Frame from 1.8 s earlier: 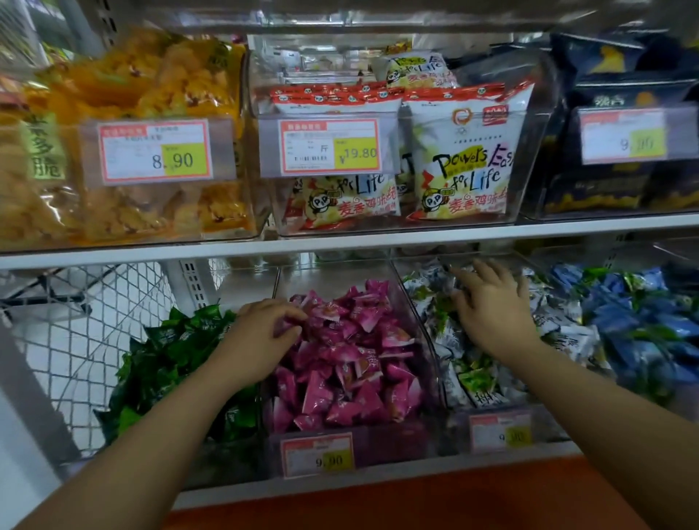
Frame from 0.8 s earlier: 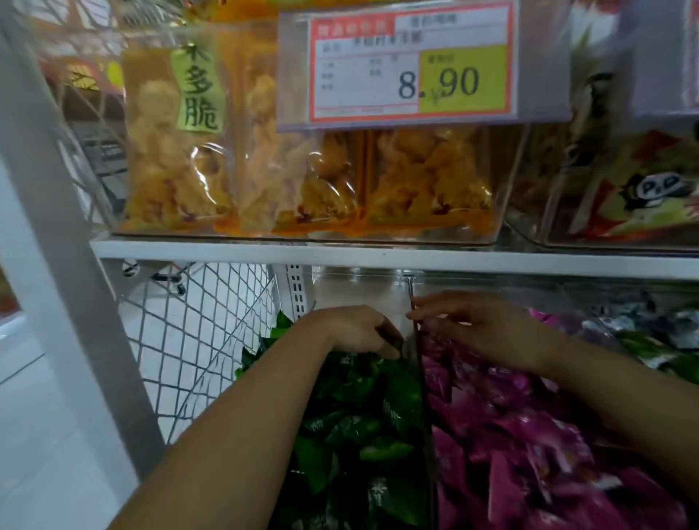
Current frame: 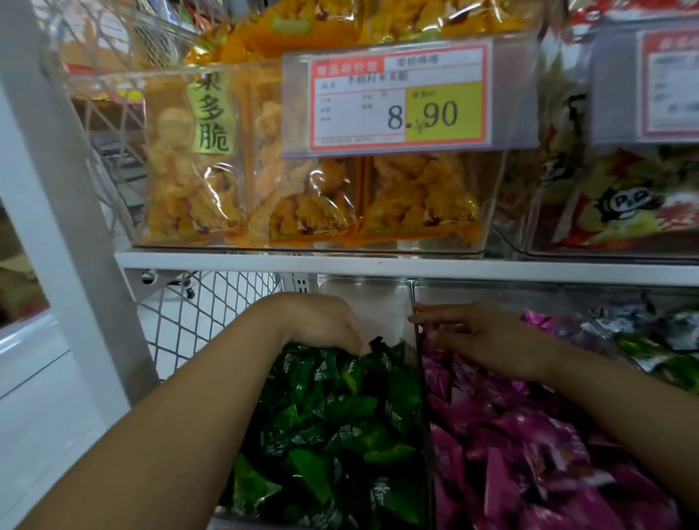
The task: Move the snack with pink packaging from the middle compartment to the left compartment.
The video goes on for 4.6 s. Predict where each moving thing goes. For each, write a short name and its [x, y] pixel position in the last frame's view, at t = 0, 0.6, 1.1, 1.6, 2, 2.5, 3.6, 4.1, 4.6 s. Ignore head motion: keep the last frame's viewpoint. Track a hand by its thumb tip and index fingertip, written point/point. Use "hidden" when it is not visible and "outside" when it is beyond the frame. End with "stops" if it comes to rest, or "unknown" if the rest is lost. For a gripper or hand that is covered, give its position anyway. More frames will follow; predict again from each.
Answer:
blue and green snack packet: hidden hidden [392, 312] [535, 362] outside outside hidden hidden hidden
left hand: [369, 345]/[369, 349] [405, 335]/[404, 332] [392, 288]/[393, 293] [527, 325]/[554, 344] outside outside [211, 410]/[232, 396] [199, 418]/[231, 382] [196, 428]/[231, 391]
right hand: [422, 333]/[398, 315] [423, 336]/[402, 318] [424, 329]/[399, 315] [517, 382]/[529, 335] outside outside [267, 470]/[238, 410] [331, 383]/[329, 352] [293, 356]/[283, 322]

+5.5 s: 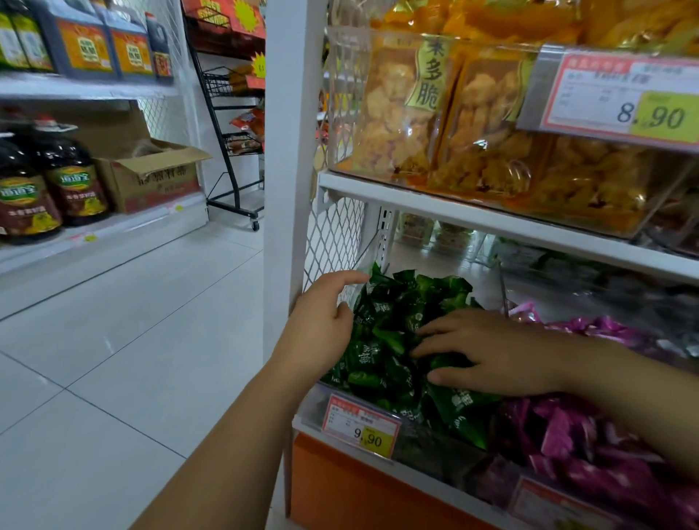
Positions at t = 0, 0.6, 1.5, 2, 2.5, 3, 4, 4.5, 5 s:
white and green snack packet: hidden hidden hidden hidden hidden [390, 283] [406, 270] [673, 368] outside
left hand: [342, 300]/[369, 271] [340, 299]/[381, 280] [334, 304]/[378, 289] [336, 303]/[380, 287] [332, 303]/[375, 288] [334, 300]/[374, 283] [346, 299]/[384, 278] [499, 349]/[531, 342] [524, 364]/[552, 360]
right hand: [422, 377]/[396, 347] [369, 303]/[364, 277] [434, 308]/[436, 301] [367, 299]/[364, 277] [386, 337]/[370, 321] [389, 277]/[379, 276] [406, 271]/[404, 254] [683, 387]/[667, 346] outside

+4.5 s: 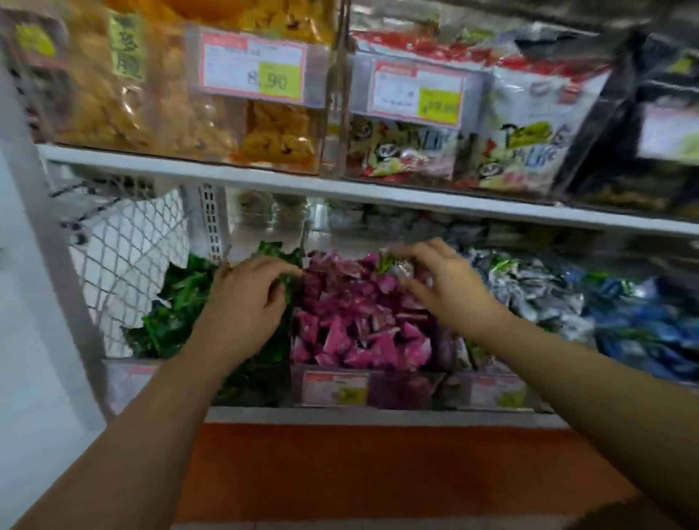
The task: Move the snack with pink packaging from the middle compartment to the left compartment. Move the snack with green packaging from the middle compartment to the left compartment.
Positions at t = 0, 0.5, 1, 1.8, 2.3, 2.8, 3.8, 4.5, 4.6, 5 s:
white and green snack packet: [394, 266] [512, 281] hidden hidden hidden hidden hidden hidden hidden hidden
left hand: [281, 283]/[305, 271] [306, 291]/[327, 283] [310, 296]/[330, 285] [258, 276]/[280, 263] [131, 271]/[155, 244] [148, 262]/[163, 233] [146, 268]/[163, 241] [148, 267]/[167, 242] stops
right hand: [399, 276]/[390, 252] [507, 284]/[502, 272] [477, 279]/[477, 252] [400, 270]/[391, 249] [212, 252]/[200, 242] [159, 262]/[190, 268] [213, 314]/[189, 304] [201, 268]/[190, 273] [211, 263]/[202, 266] [197, 255]/[189, 254]

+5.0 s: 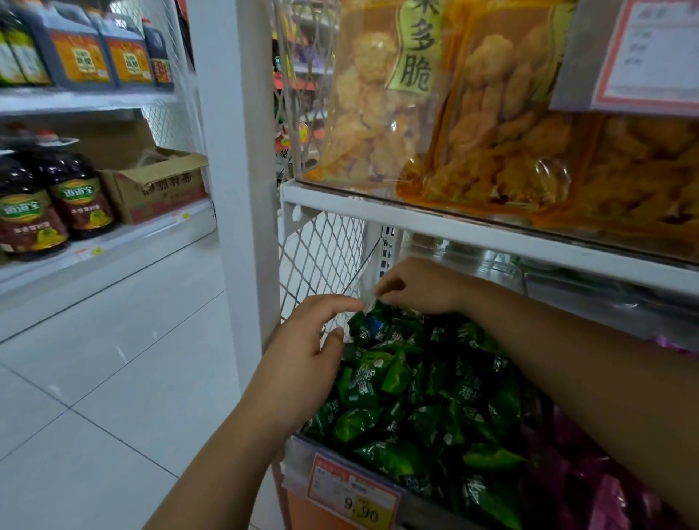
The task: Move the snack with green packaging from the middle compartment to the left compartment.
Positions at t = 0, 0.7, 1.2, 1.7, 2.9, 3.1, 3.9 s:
blue and green snack packet: [376, 326] [392, 306] [404, 292] outside hidden hidden hidden
left hand: [345, 323]/[375, 303] [342, 325]/[372, 304] [345, 324]/[379, 303] [517, 402]/[558, 382] outside outside [303, 362]/[338, 329]
right hand: [379, 297]/[368, 291] [369, 329]/[372, 335] [401, 272]/[400, 276] [695, 458]/[651, 395] outside outside [355, 447]/[319, 400]

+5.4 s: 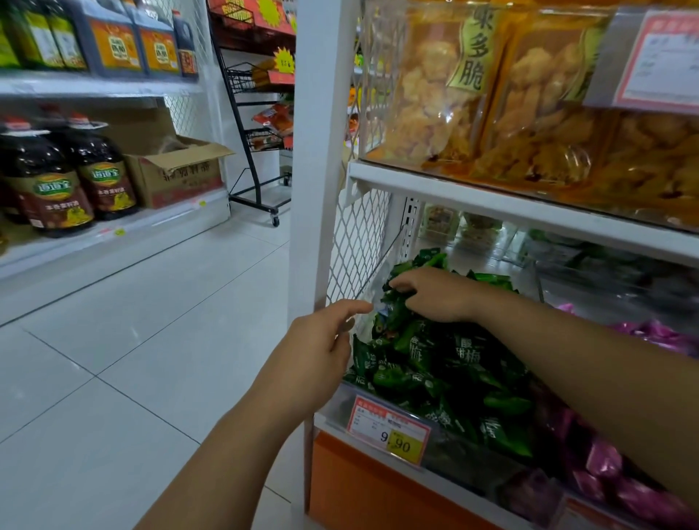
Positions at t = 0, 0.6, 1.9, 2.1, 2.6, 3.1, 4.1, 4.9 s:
blue and green snack packet: [383, 314] [383, 314] [382, 312] [382, 312] [380, 300] [419, 288] outside hidden
left hand: [342, 324]/[377, 299] [340, 327]/[377, 300] [342, 326]/[378, 301] [342, 325]/[378, 297] [393, 314]/[391, 270] [413, 284]/[408, 273] outside outside
right hand: [405, 298]/[384, 277] [411, 308]/[407, 287] [374, 310]/[383, 298] [376, 306]/[383, 305] [388, 274]/[390, 283] [451, 294]/[439, 271] outside outside

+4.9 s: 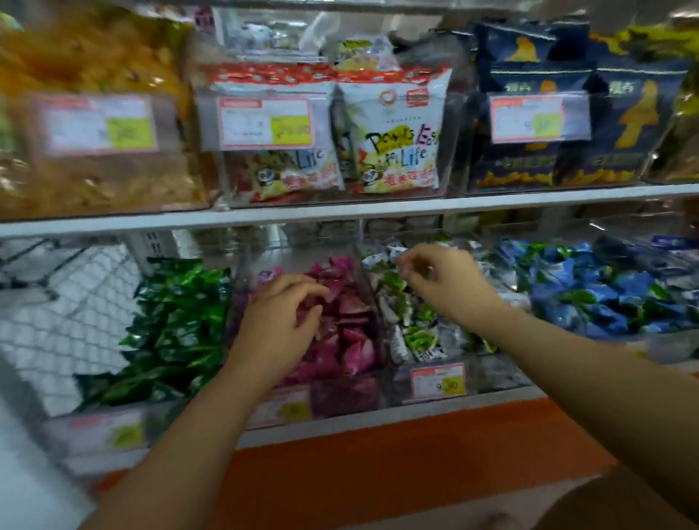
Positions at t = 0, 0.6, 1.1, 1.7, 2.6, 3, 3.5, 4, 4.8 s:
pink snack packet: hidden [68, 363] [68, 363] [68, 363] [123, 355] [78, 332] [230, 274] hidden hidden
left hand: [319, 299]/[329, 289] [41, 362]/[60, 333] [25, 370]/[50, 333] [23, 370]/[59, 334] [25, 364]/[62, 330] [24, 368]/[58, 332] [34, 371]/[65, 339] [36, 372]/[68, 338] [23, 369]/[52, 332]
right hand: [406, 265]/[395, 262] [117, 320]/[105, 314] [114, 358]/[109, 347] [151, 366]/[157, 374] [135, 345]/[133, 349] [106, 300]/[106, 307] [264, 257]/[260, 264] [266, 308]/[269, 287] [103, 315]/[100, 298]

